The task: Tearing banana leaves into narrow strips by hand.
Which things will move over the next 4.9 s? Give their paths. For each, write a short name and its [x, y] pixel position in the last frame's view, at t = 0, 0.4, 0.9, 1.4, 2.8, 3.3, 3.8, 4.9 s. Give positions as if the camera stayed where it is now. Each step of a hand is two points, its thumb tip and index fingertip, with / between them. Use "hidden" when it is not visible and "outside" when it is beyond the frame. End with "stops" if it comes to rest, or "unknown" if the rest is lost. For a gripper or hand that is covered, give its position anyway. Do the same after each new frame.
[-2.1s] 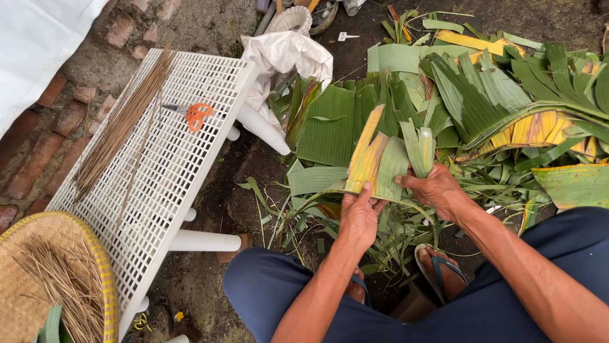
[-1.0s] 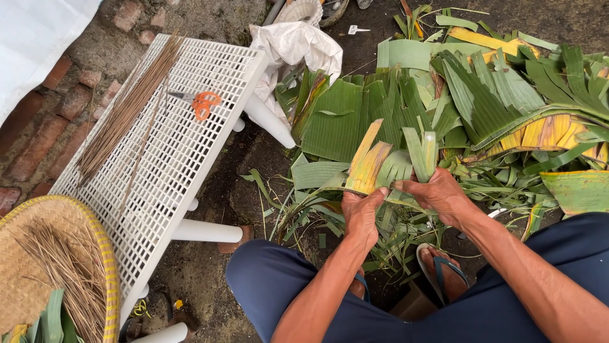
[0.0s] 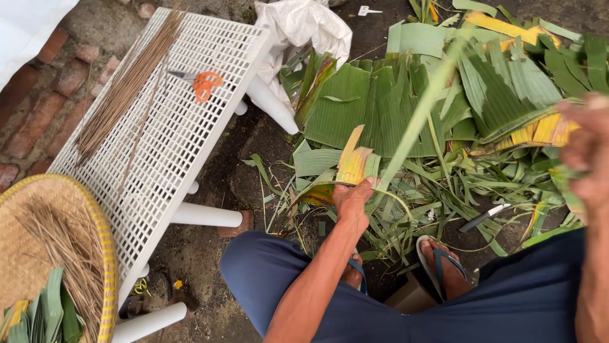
green and yellow banana leaf with rib: [350, 171] [370, 173] [351, 166] [372, 168] [369, 171] [354, 172] [359, 166] [388, 174]
bunch of banana leaf strips: [444, 150] [443, 156] [505, 133] [476, 146] [443, 155] hidden hidden [462, 150]
left hand: [372, 183]/[353, 175] [394, 183]/[376, 175] [381, 174]/[370, 166] [396, 181]/[378, 196] [399, 187]/[380, 167] [383, 188]/[361, 172] [386, 177]/[367, 160] [397, 189]/[398, 182]

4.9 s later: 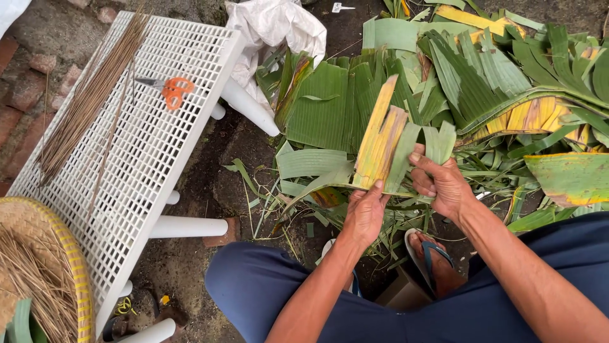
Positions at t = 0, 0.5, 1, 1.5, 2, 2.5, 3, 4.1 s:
bunch of banana leaf strips: [439, 145] [464, 127] [459, 134] [462, 128] [452, 134] [442, 138] [438, 138] [425, 148]
right hand: [407, 157]/[412, 150] [444, 131]/[424, 126] [441, 133]/[421, 127] [475, 121]/[423, 122] [442, 136]/[418, 140] [431, 137]/[415, 150] [423, 144]/[412, 153] [401, 174]/[405, 173]

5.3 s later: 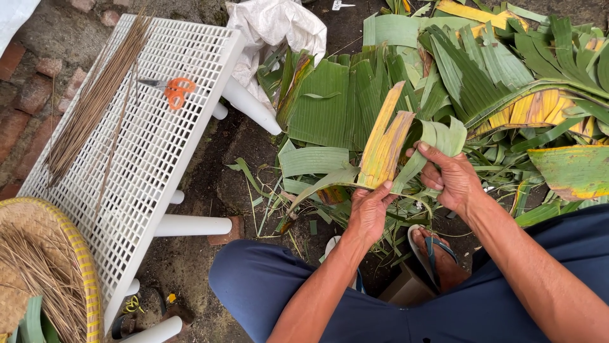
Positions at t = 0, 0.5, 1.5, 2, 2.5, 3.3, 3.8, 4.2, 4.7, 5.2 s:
green and yellow banana leaf with rib: [372, 171] [349, 172] [362, 170] [354, 167] [363, 169] [364, 170] [369, 171] [370, 171] [370, 171] [343, 177]
bunch of banana leaf strips: [443, 139] [499, 120] [407, 159] [442, 147] [420, 153] [418, 153] [411, 158] [411, 158] [414, 160] [420, 159]
left hand: [390, 184]/[382, 174] [359, 174]/[367, 163] [392, 183]/[373, 174] [386, 178]/[366, 170] [391, 181]/[372, 171] [391, 182]/[376, 170] [389, 189]/[379, 176] [389, 189]/[380, 177] [383, 193]/[376, 176] [357, 187]/[354, 186]
right hand: [418, 143]/[418, 145] [479, 114]/[479, 114] [401, 179]/[399, 187] [419, 156]/[414, 161] [400, 178]/[403, 174] [400, 184]/[405, 182] [405, 192]/[412, 194] [406, 193]/[407, 192] [411, 195]/[408, 184] unknown

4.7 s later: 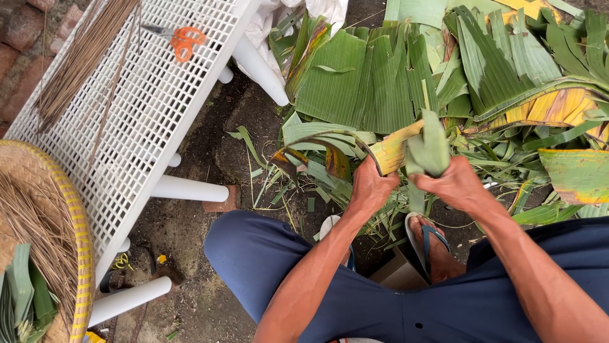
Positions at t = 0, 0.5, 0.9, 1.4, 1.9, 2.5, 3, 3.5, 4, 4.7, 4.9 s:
green and yellow banana leaf with rib: [383, 154] [351, 158] [384, 156] [360, 148] [388, 158] [390, 146] [393, 151] [385, 150] [407, 157] [416, 156] [413, 165]
bunch of banana leaf strips: [430, 148] [437, 148] [443, 148] [417, 159] [454, 140] [447, 141] [440, 134] [445, 136] [465, 128] [453, 139] [447, 144]
left hand: [394, 179]/[388, 160] [365, 170]/[362, 168] [408, 171]/[401, 164] [389, 157]/[377, 157] [407, 167]/[407, 168] [377, 153]/[395, 140] [382, 146]/[399, 131] [386, 155]/[396, 136] [400, 172]/[406, 153] [410, 168]/[397, 146] [413, 170]/[410, 162]

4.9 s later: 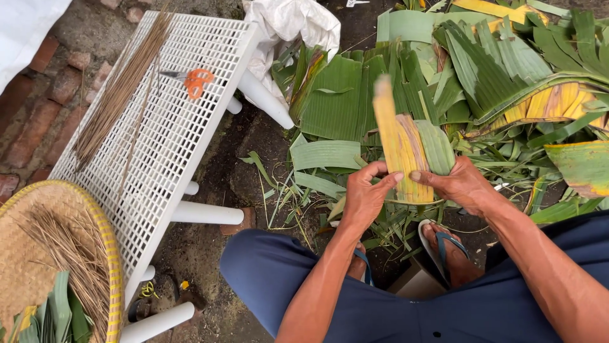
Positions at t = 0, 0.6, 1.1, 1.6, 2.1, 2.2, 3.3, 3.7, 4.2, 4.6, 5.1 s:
green and yellow banana leaf with rib: [405, 171] [403, 167] [385, 172] [390, 169] [389, 170] [389, 170] [360, 162] [383, 172] [352, 158] [378, 174] [385, 175]
bunch of banana leaf strips: [436, 149] [452, 134] [439, 148] [434, 147] [438, 142] [435, 142] [435, 146] [435, 148] [517, 126] [461, 142] [441, 150]
left hand: [404, 176]/[401, 168] [388, 171]/[408, 187] [384, 173]/[383, 169] [388, 173]/[383, 167] [395, 176]/[386, 167] [394, 176]/[386, 168] [362, 165]/[363, 163] [385, 175]/[383, 173] [361, 167]/[360, 163] [390, 177]/[391, 176] [397, 180]/[397, 181]
right hand: [418, 176]/[435, 184] [419, 153]/[428, 155] [412, 162]/[419, 162] [410, 173]/[418, 172] [414, 174]/[420, 172] [413, 173]/[419, 171] [532, 92]/[537, 93] [408, 162]/[418, 163] [489, 119]/[496, 121] [444, 150]/[443, 142] [419, 163]/[420, 163]

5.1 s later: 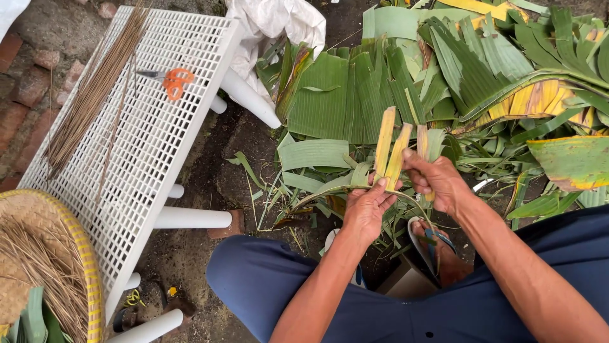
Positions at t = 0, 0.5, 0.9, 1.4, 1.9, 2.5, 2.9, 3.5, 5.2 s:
green and yellow banana leaf with rib: [375, 174] [342, 176] [363, 174] [364, 180] [347, 173] [354, 161] [354, 154] [367, 161] [346, 165]
bunch of banana leaf strips: [430, 149] [474, 136] [433, 143] [420, 149] [468, 125] [474, 126] [441, 143] [431, 133] [586, 107]
left hand: [387, 179]/[387, 180] [353, 172]/[366, 166] [378, 176]/[388, 173] [371, 175]/[385, 181] [353, 179]/[363, 173] [380, 178]/[366, 192] [377, 177]/[377, 169] [373, 175]/[378, 168] [356, 174]/[365, 171]
right hand: [408, 162]/[409, 162] [464, 127]/[473, 132] [424, 160]/[419, 149] [394, 168]/[402, 168] [454, 129]/[466, 128] [464, 143]/[468, 138] [422, 152]/[411, 160] [411, 165]/[416, 157] [524, 119]/[527, 100]

